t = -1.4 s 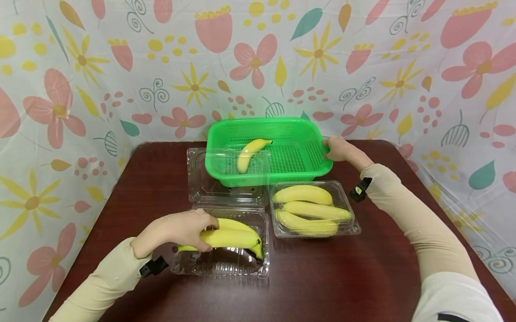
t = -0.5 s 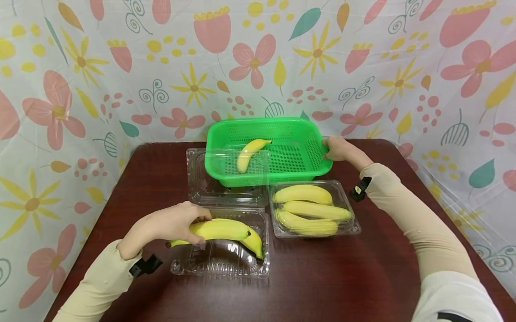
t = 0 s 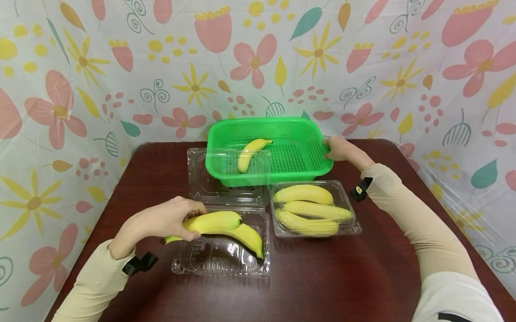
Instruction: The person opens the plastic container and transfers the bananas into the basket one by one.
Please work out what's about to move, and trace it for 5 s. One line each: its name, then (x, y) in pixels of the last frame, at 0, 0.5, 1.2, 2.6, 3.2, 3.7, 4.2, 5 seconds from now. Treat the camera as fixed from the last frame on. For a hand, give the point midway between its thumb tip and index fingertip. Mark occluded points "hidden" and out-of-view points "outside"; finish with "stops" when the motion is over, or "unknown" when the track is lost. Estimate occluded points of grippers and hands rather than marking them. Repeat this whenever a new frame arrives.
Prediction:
yellow banana: (204, 223) (197, 214) (185, 200) (164, 180) (166, 175) (169, 166) (171, 156) (183, 143)
left hand: (211, 229) (205, 220) (192, 205) (173, 185) (174, 179) (178, 167) (178, 161) (188, 157)

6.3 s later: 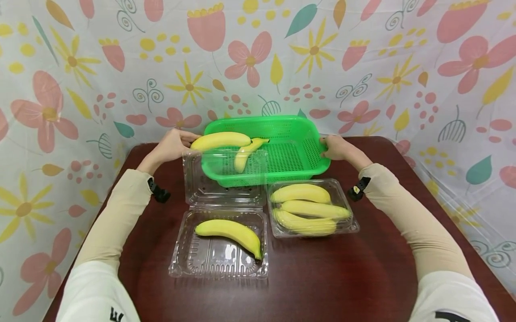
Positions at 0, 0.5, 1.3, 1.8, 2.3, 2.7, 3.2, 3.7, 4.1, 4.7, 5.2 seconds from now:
yellow banana: (219, 140) (226, 146) (228, 153) (227, 157) (236, 170) stops
left hand: (210, 145) (216, 146) (219, 150) (220, 148) (215, 147) (205, 148) (182, 151) (180, 166) (181, 176) (186, 185) (193, 191)

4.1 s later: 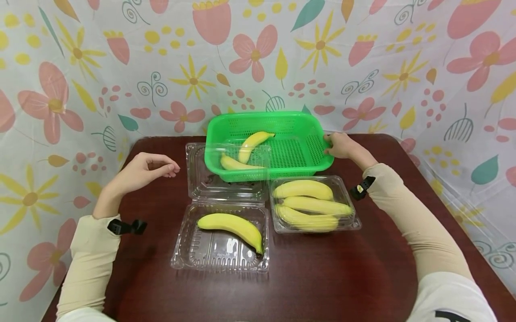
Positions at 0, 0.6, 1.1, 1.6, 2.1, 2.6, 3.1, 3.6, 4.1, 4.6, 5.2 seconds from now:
yellow banana: (234, 224) (234, 224) (234, 224) (234, 224) (234, 224) (234, 224) (234, 225) (231, 232) (228, 236) (228, 235) (222, 225)
clear plastic clamshell container: (227, 204) (227, 204) (227, 204) (227, 204) (227, 204) (227, 204) (227, 204) (226, 207) (226, 213) (227, 218) (227, 218)
left hand: (184, 170) (189, 179) (196, 186) (217, 200) (230, 212) (233, 220) (237, 225) (236, 233) (234, 235) (232, 237) (224, 228)

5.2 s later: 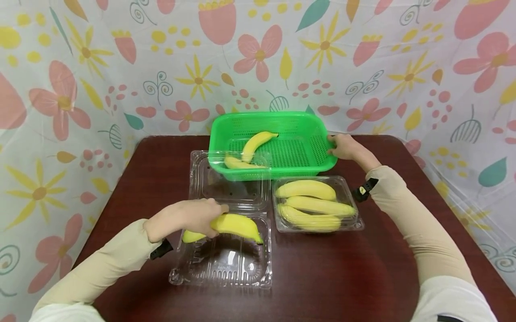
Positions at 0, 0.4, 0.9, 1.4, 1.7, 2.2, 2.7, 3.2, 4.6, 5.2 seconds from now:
yellow banana: (225, 224) (219, 209) (211, 201) (208, 192) (209, 187) (201, 172) (193, 159) (188, 150) (204, 138) (208, 139)
left hand: (227, 227) (223, 215) (216, 206) (215, 197) (215, 191) (207, 177) (199, 164) (195, 156) (212, 141) (216, 142)

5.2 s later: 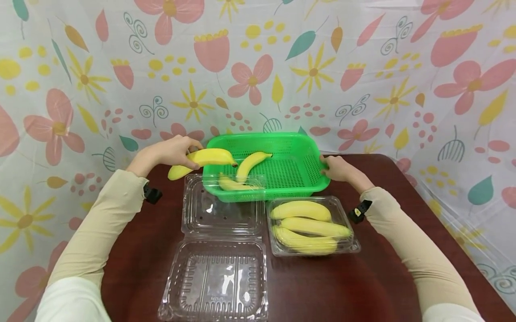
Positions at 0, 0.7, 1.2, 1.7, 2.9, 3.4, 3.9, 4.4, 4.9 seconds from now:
yellow banana: (202, 157) (205, 156) (209, 157) (210, 160) (212, 171) (223, 172) (258, 172) stops
left hand: (210, 160) (214, 158) (218, 157) (221, 160) (221, 171) (232, 170) (233, 163) (220, 159) (226, 177)

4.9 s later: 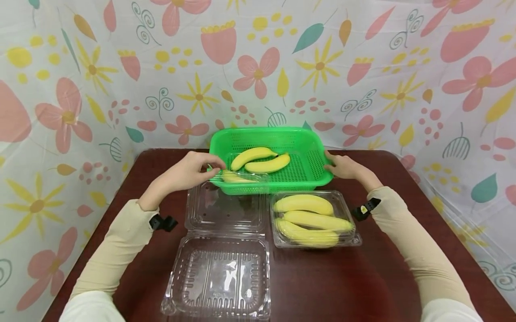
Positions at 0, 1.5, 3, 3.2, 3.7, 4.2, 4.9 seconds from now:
left hand: (231, 171) (272, 221) (288, 238) (287, 240) (284, 245) (285, 245) (281, 241)
right hand: (331, 158) (345, 172) (358, 213) (360, 220) (365, 239) (364, 246) (363, 245)

